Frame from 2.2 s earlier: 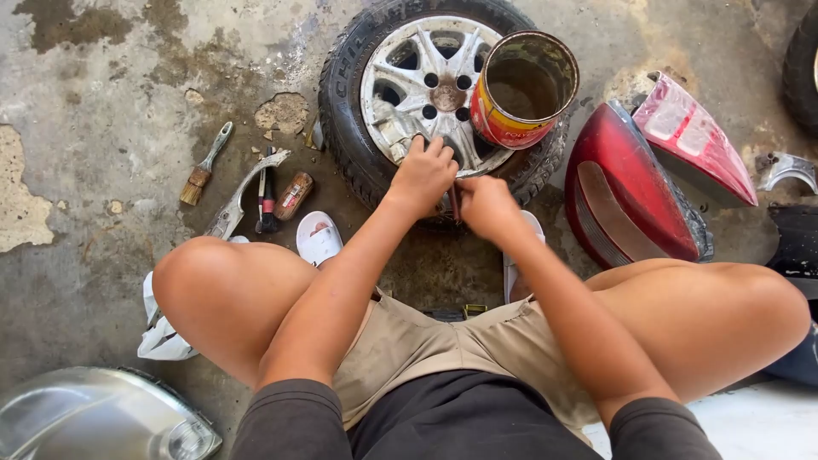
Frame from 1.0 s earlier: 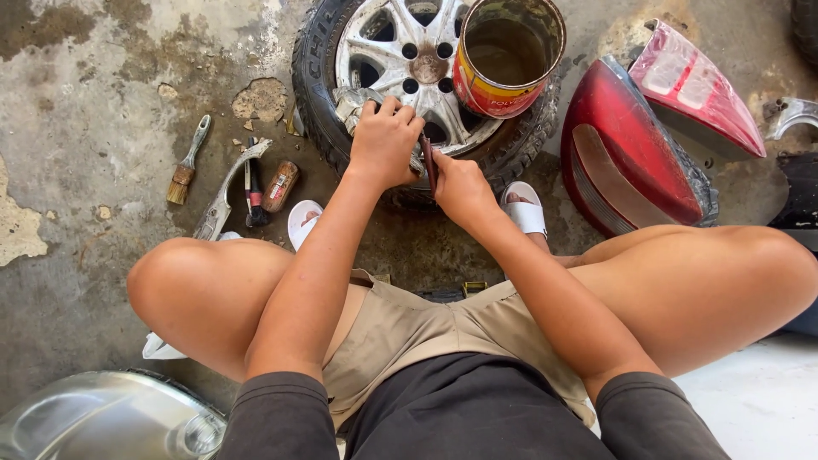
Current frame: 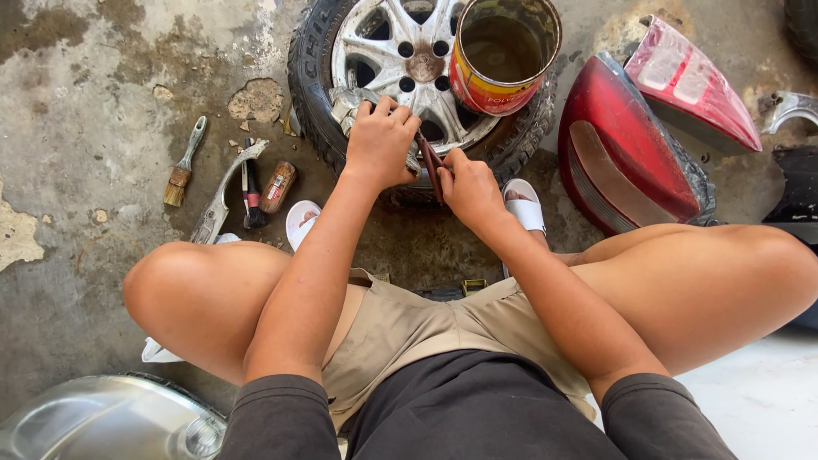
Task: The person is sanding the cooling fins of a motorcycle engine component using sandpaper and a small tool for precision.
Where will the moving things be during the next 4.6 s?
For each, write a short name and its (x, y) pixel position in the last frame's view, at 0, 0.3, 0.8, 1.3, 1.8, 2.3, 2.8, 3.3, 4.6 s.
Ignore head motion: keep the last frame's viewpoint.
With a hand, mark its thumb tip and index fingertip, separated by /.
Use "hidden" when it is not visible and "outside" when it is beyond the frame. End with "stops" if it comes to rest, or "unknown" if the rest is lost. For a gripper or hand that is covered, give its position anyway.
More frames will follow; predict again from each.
silver finned engine cover: (366, 124) (366, 122) (366, 123) (368, 121) (371, 121) (372, 122) (368, 126) (371, 121) (362, 159)
rolled reddish-brown sandpaper: (431, 166) (431, 167) (431, 167) (428, 160) (428, 162) (428, 160) (427, 165) (426, 156) (452, 143)
left hand: (407, 169)/(410, 125) (409, 167)/(412, 123) (409, 169)/(411, 123) (410, 167)/(413, 123) (410, 162)/(414, 125) (411, 167)/(414, 125) (402, 170)/(411, 132) (411, 165)/(415, 129) (398, 200)/(393, 157)
right hand: (444, 169)/(447, 165) (445, 171)/(441, 165) (446, 175)/(441, 163) (440, 169)/(434, 161) (438, 161)/(435, 165) (438, 159)/(433, 158) (440, 162)/(436, 156) (438, 156)/(433, 156) (476, 153)/(467, 140)

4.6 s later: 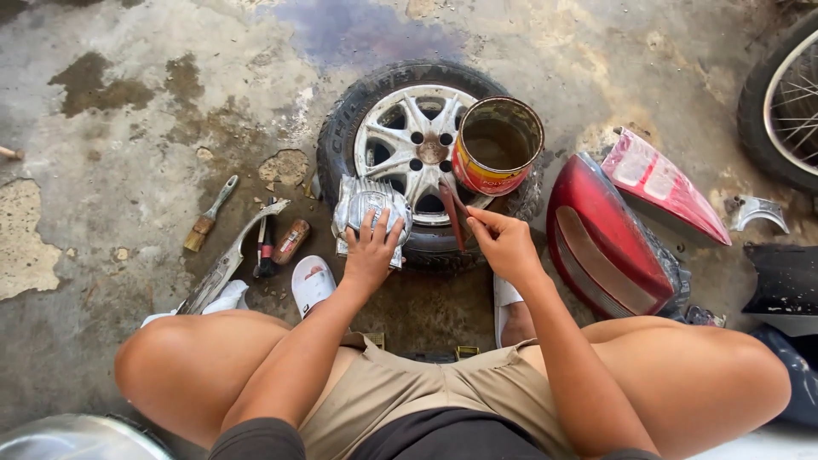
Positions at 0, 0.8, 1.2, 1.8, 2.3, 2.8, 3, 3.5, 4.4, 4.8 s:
silver finned engine cover: (372, 220) (380, 205) (362, 205) stops
rolled reddish-brown sandpaper: (455, 213) (439, 216) (444, 200) (435, 207) (432, 236) (424, 236) (422, 227) (420, 238) (425, 233) (422, 228)
left hand: (399, 260)/(399, 220) (396, 260)/(404, 203) (462, 199)/(443, 186) (427, 205)/(443, 204) (412, 228)/(417, 219) (419, 231)/(418, 221) (413, 220)/(409, 208) (419, 204)/(418, 215) (422, 225)/(430, 212) (424, 216)/(421, 213)
right hand: (476, 224)/(468, 212) (460, 221)/(453, 211) (463, 207)/(453, 202) (455, 215)/(451, 202) (448, 244)/(435, 240) (448, 256)/(454, 270) (447, 258)/(443, 259) (440, 247)/(437, 244) (456, 226)/(455, 258) (450, 233)/(437, 225)

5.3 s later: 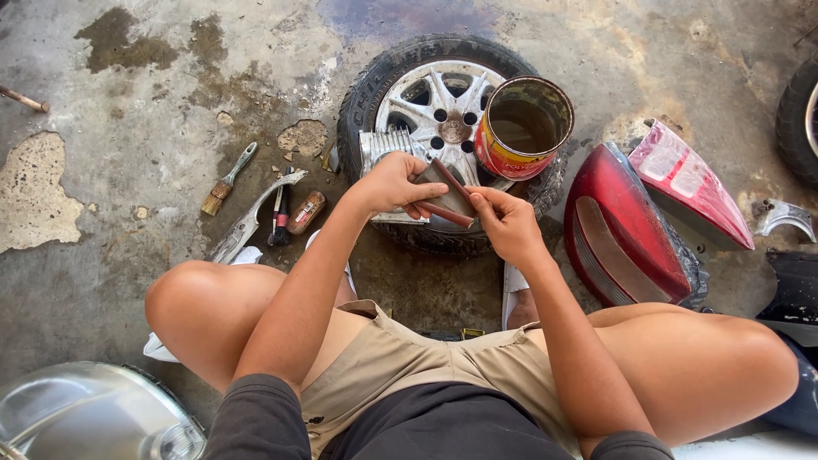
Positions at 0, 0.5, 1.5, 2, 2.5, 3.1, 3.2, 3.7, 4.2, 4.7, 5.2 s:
rolled reddish-brown sandpaper: (449, 195) (447, 199) (450, 202) (450, 202) (447, 201) (449, 200) (449, 199) (450, 201) (450, 203) (454, 196) (460, 183)
left hand: (440, 190)/(436, 190) (439, 179)/(432, 189) (446, 178)/(445, 180) (445, 178)/(445, 178) (442, 182)/(442, 176) (440, 190)/(444, 175) (440, 185)/(441, 164) (440, 195)/(438, 181) (443, 201)/(445, 177) (450, 188)/(447, 172) (442, 179)/(450, 144)
right hand: (477, 197)/(465, 189) (470, 203)/(467, 207) (470, 213)/(468, 209) (469, 209)/(462, 203) (472, 205)/(460, 201) (476, 199)/(465, 205) (477, 202)/(466, 205) (472, 212)/(470, 215) (470, 212)/(465, 211) (465, 213)/(469, 206) (470, 207)/(478, 201)

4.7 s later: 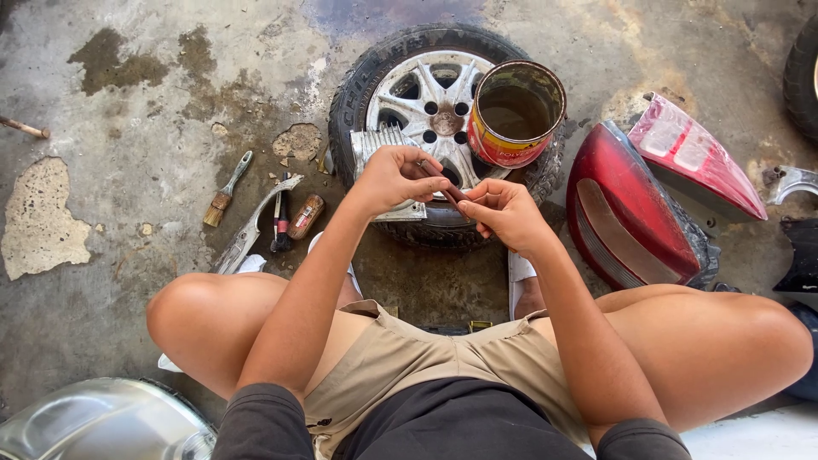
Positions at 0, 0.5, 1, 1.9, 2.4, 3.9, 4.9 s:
silver finned engine cover: (380, 157) (380, 157) (380, 157) (380, 157) (380, 157) (392, 168) (401, 164)
rolled reddish-brown sandpaper: (450, 192) (455, 177) (447, 176) (436, 175) (435, 176) (435, 196) (433, 206)
left hand: (444, 184)/(440, 168) (436, 175)/(441, 139) (441, 159)/(429, 142) (443, 183)/(437, 166) (442, 168)/(438, 170) (364, 208)/(399, 167) (419, 173)/(390, 142)
right hand: (462, 208)/(466, 200) (467, 201)/(475, 194) (465, 199)/(460, 181) (459, 199)/(454, 201) (455, 205)/(453, 195) (453, 215)/(444, 198) (438, 219)/(435, 203)

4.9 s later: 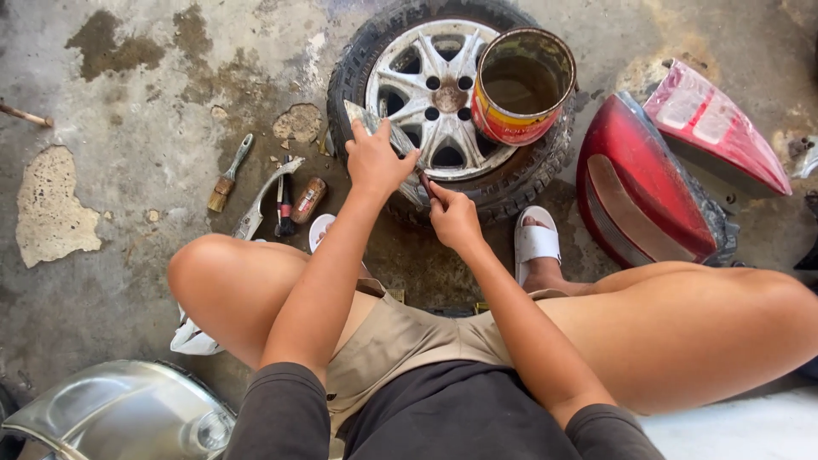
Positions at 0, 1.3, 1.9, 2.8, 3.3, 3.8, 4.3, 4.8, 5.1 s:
left hand: (416, 154)/(386, 123) (408, 145)/(377, 116) (410, 151)/(384, 119) (407, 153)/(376, 121) (410, 153)/(376, 123) (406, 155)/(374, 121) (406, 160)/(372, 125) stops

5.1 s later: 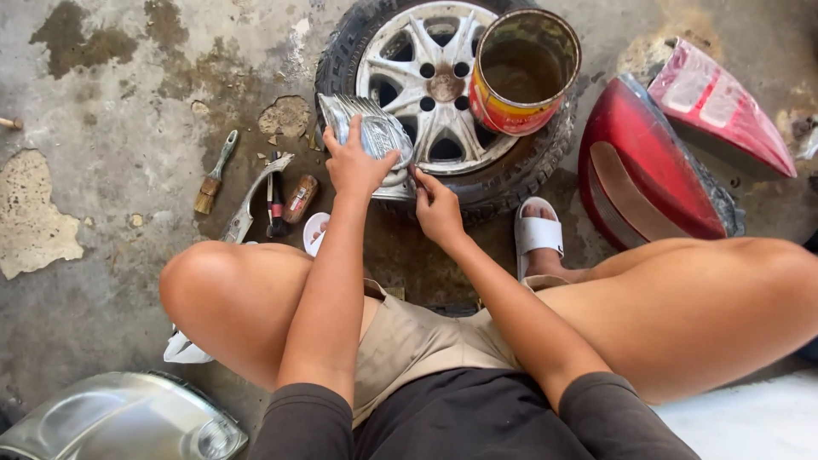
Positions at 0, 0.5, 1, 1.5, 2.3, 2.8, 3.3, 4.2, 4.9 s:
silver finned engine cover: (369, 143) (369, 152) (366, 147) (366, 150) (366, 154) stops
left hand: (399, 155)/(357, 119) (388, 149)/(346, 127) (395, 145)/(342, 127) (397, 142)/(343, 127) (396, 147)/(342, 132) (399, 149)/(346, 134) stops
right hand: (422, 190)/(417, 169) (419, 207)/(412, 181) (419, 209)/(409, 182) (419, 204)/(411, 179) (422, 197)/(411, 173) (435, 201)/(419, 182) (441, 203)/(422, 182) (427, 210)/(416, 188) (423, 212)/(416, 188)

